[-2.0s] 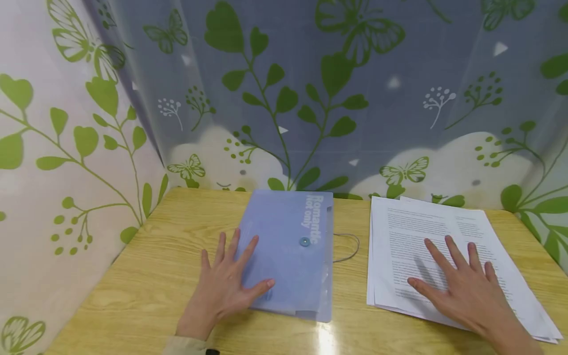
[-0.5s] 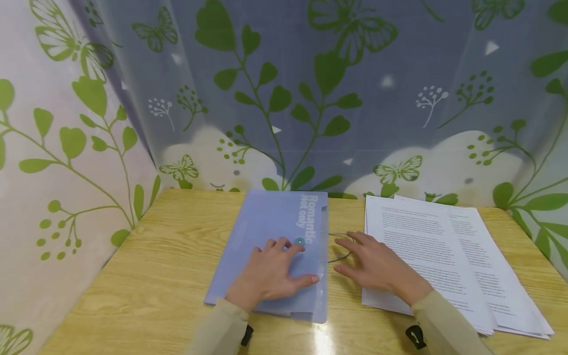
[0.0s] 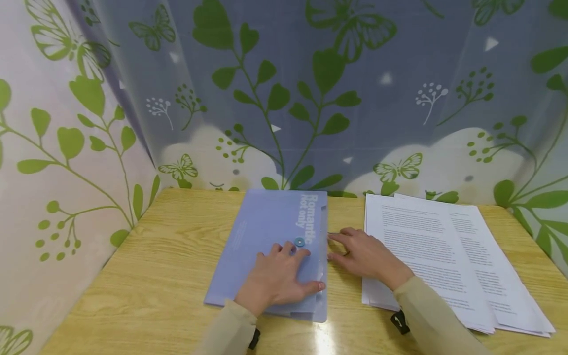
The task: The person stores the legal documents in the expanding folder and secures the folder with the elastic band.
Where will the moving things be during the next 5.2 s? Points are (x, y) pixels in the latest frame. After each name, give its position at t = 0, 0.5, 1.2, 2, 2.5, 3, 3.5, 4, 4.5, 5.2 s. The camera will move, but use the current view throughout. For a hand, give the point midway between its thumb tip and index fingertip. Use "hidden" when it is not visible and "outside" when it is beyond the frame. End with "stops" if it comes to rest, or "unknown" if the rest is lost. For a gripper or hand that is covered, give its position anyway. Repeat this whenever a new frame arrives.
translucent blue expanding folder: (275, 251) (275, 251) (275, 251) (276, 251) (275, 251) (276, 251) (285, 250) stops
left hand: (315, 262) (316, 265) (316, 255) (313, 255) (307, 252) (302, 242) (300, 236) (297, 234) stops
right hand: (327, 242) (323, 240) (323, 242) (324, 242) (324, 241) (324, 242) (331, 244) (340, 241) (361, 241) (390, 242)

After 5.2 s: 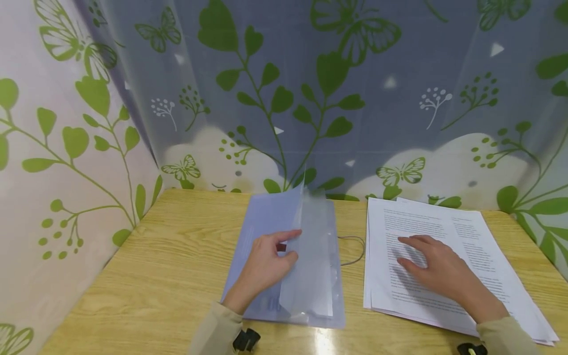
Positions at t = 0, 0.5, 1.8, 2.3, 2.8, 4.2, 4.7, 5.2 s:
stack of printed documents: (422, 260) (422, 260) (421, 264) (421, 264) (424, 265) (433, 269) (429, 267) (435, 261)
right hand: (392, 246) (413, 249) (440, 264) (442, 259) (445, 252) (471, 256) (464, 251) (473, 246)

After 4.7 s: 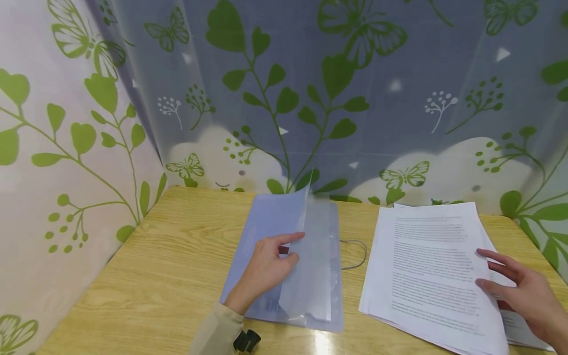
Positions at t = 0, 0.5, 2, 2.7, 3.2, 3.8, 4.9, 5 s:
stack of printed documents: (431, 270) (437, 264) (394, 247) (370, 247) (360, 249) (351, 249) (337, 248) (335, 248)
right hand: (467, 255) (476, 249) (434, 237) (409, 235) (397, 233) (384, 232) (370, 229) (369, 229)

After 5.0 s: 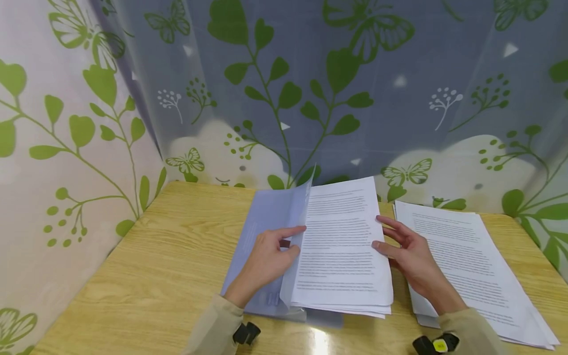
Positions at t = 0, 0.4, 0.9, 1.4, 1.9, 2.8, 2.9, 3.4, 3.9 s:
stack of printed documents: (335, 246) (331, 245) (326, 244) (320, 244) (314, 243) (303, 242) (301, 242) stops
right hand: (370, 227) (367, 225) (362, 222) (357, 222) (351, 219) (338, 219) stops

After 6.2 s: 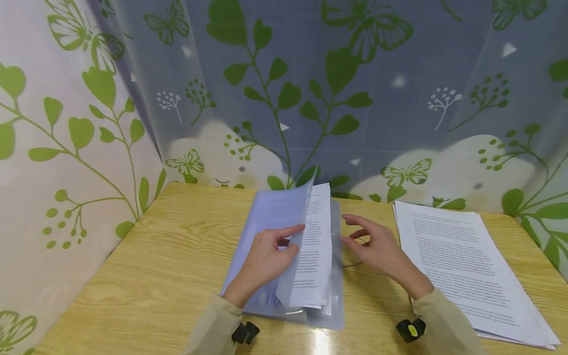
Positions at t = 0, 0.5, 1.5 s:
right hand: (340, 227) (360, 231) (396, 239)

